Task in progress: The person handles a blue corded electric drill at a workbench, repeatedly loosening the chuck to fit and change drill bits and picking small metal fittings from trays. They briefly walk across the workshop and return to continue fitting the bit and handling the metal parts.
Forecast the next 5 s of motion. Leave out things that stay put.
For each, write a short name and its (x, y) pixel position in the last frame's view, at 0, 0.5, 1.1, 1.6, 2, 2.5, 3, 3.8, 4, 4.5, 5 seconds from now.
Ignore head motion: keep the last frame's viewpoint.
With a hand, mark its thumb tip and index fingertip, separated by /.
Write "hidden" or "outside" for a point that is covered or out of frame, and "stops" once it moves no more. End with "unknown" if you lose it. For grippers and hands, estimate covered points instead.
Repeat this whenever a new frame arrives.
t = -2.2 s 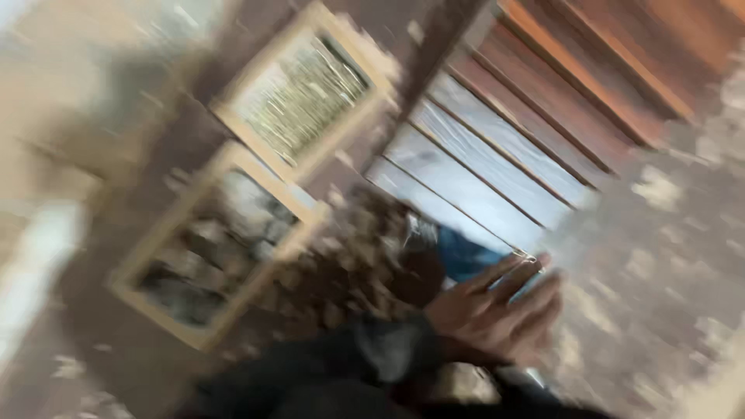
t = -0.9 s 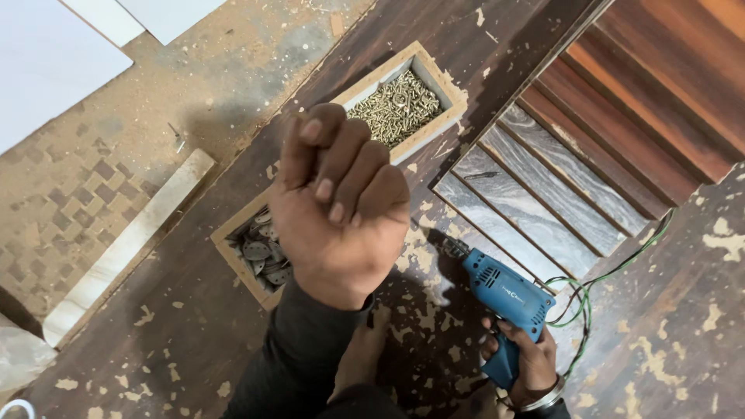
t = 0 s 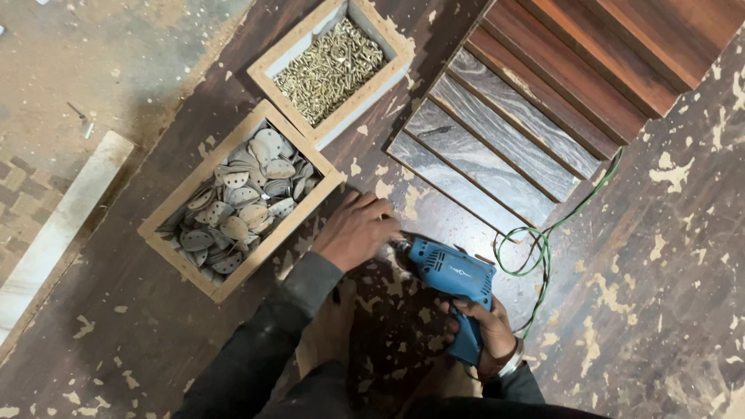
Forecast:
blue corded electric drill: (454, 274) (448, 276) (464, 289) (464, 296) (472, 293) (459, 282) stops
left hand: (397, 233)/(397, 225) (394, 225)/(390, 218) (476, 312)/(471, 260) (472, 274)/(458, 271) (475, 273)/(477, 259) (443, 241)/(444, 190) (444, 245)/(443, 192) (459, 301)/(447, 236) (455, 296)/(446, 227) stops
right hand: (464, 303)/(457, 287) (457, 303)/(451, 292) (474, 314)/(463, 306) (477, 296)/(460, 304) (484, 291)/(467, 298) (476, 299)/(465, 296) (465, 306)/(460, 296) stops

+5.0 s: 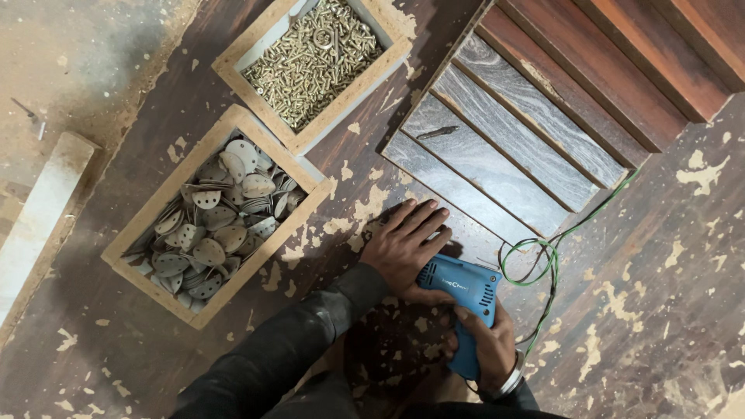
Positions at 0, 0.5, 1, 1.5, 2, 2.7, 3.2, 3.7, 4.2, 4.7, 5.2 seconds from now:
metal T-handle chuck key: (393, 230) (393, 230) (393, 230) (393, 230) (393, 230) (393, 230) (383, 237) (374, 244) (371, 230) (368, 216) (369, 237)
left hand: (450, 301)/(443, 230) (471, 317)/(457, 249) (481, 305)/(455, 260) (480, 298)/(455, 264) (495, 296)/(464, 263) (479, 288)/(461, 270) (481, 283)/(464, 267) (477, 272)/(464, 256) (487, 264)/(470, 247) (477, 271)/(457, 248) (482, 267)/(460, 251)
right hand: (462, 309)/(460, 298) (461, 320)/(460, 307) (457, 322)/(458, 316) (459, 319)/(459, 307) (461, 317)/(461, 311) (453, 316)/(456, 308) (457, 305)/(458, 291) (447, 292)/(450, 283) (452, 290)/(452, 281) (443, 304)/(442, 300) (451, 298)/(446, 288)

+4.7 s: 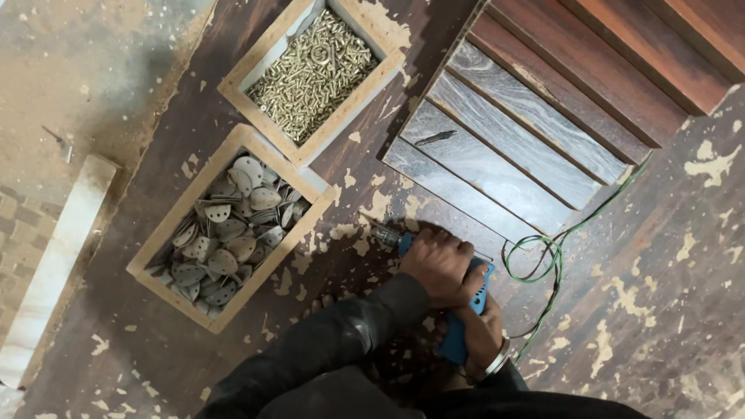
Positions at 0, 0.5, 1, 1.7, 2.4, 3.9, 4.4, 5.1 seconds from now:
blue corded electric drill: (466, 279) (468, 276) (466, 288) (466, 280) (462, 288) (451, 295) stops
metal T-handle chuck key: (374, 220) (376, 240) (378, 259) (400, 211) (393, 224) (384, 228) (385, 226) hidden
left hand: (484, 270)/(464, 247) (488, 265)/(466, 250) (486, 283)/(465, 256) (488, 281)/(467, 256) (478, 303)/(459, 264) (465, 301)/(452, 267) (468, 294)/(456, 263) (461, 295)/(448, 266)
right hand: (453, 302)/(452, 299) (460, 296)/(455, 286) (458, 307)/(459, 290) (443, 305)/(441, 299) (435, 316)/(435, 312) (433, 317)/(428, 313) (436, 316)/(429, 317) (434, 313)/(422, 310)

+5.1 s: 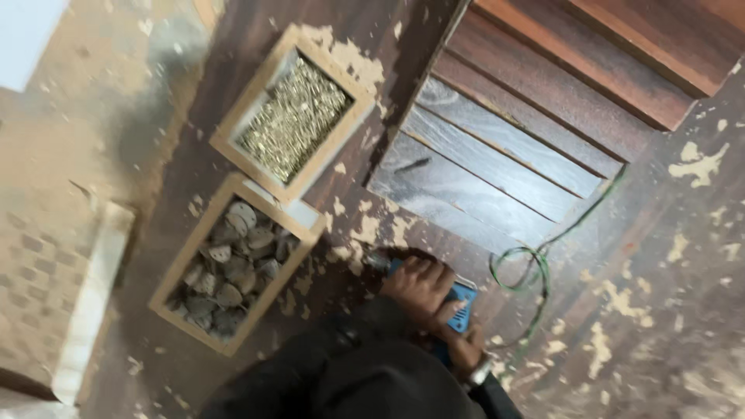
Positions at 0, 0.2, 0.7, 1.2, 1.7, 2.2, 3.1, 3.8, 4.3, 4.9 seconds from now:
blue corded electric drill: (452, 303) (447, 303) (456, 294) (449, 293) (455, 286) (459, 283) (440, 285) (448, 299) (439, 297) (441, 293)
left hand: (459, 302)/(446, 274) (456, 307)/(445, 277) (469, 306)/(465, 265) (463, 294)/(449, 266) (471, 287)/(459, 258) (469, 287)/(460, 258) (383, 278)/(401, 282) (406, 309)/(417, 324) (380, 297)/(387, 316) (388, 283)/(399, 301)
right hand: (436, 320)/(425, 317) (434, 313)/(431, 304) (438, 288)/(436, 276) (425, 313)/(428, 299) (439, 295)/(436, 285) (445, 306)/(443, 296) (454, 325)/(431, 310) (460, 339)/(448, 344) (468, 340)/(419, 315) (458, 331)/(427, 318)

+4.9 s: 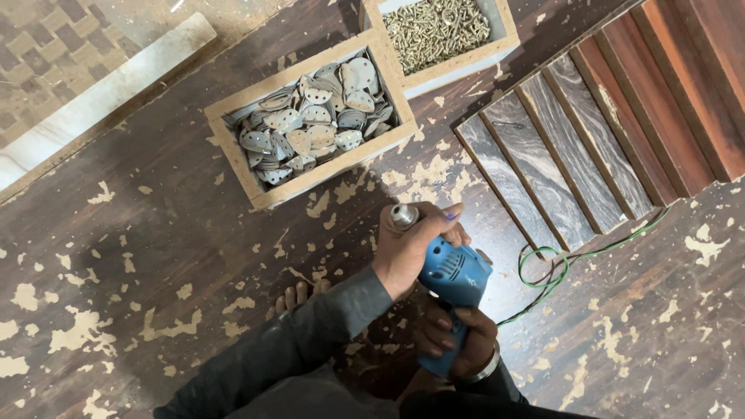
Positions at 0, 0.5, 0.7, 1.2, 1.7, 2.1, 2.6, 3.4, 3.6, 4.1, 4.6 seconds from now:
blue corded electric drill: (454, 274) (452, 274) (444, 263) (441, 229) (438, 210) (451, 224) stops
left hand: (452, 212)/(448, 238) (452, 217)/(445, 245) (442, 206)/(442, 224) (406, 196)/(408, 201) (414, 180)/(430, 176) (456, 104)/(474, 96) unknown
right hand: (465, 310)/(433, 291) (460, 304)/(432, 293) (451, 286)/(425, 279) (451, 249)/(456, 229) (453, 232)/(467, 203) (436, 175)/(428, 137) (307, 388)/(231, 343) outside outside outside outside

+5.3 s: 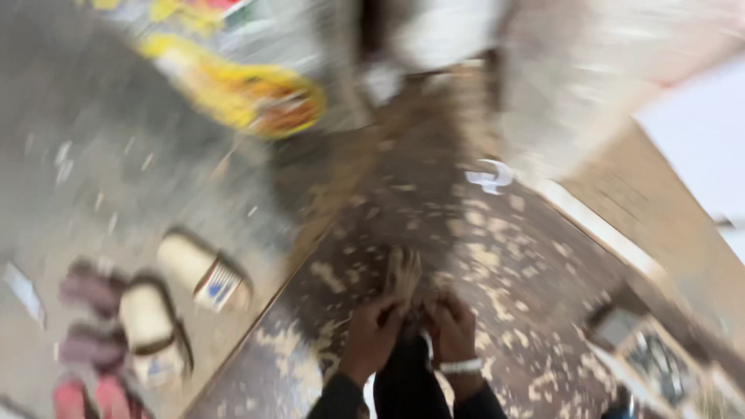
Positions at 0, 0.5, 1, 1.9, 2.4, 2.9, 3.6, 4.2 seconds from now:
blue corded electric drill: outside outside (579, 415) (544, 403) (525, 405) (535, 411) (519, 414) (507, 415)
left hand: (409, 306)/(413, 297) outside outside/(637, 418) outside outside outside outside outside
right hand: (432, 295)/(426, 288) outside outside outside outside outside outside outside

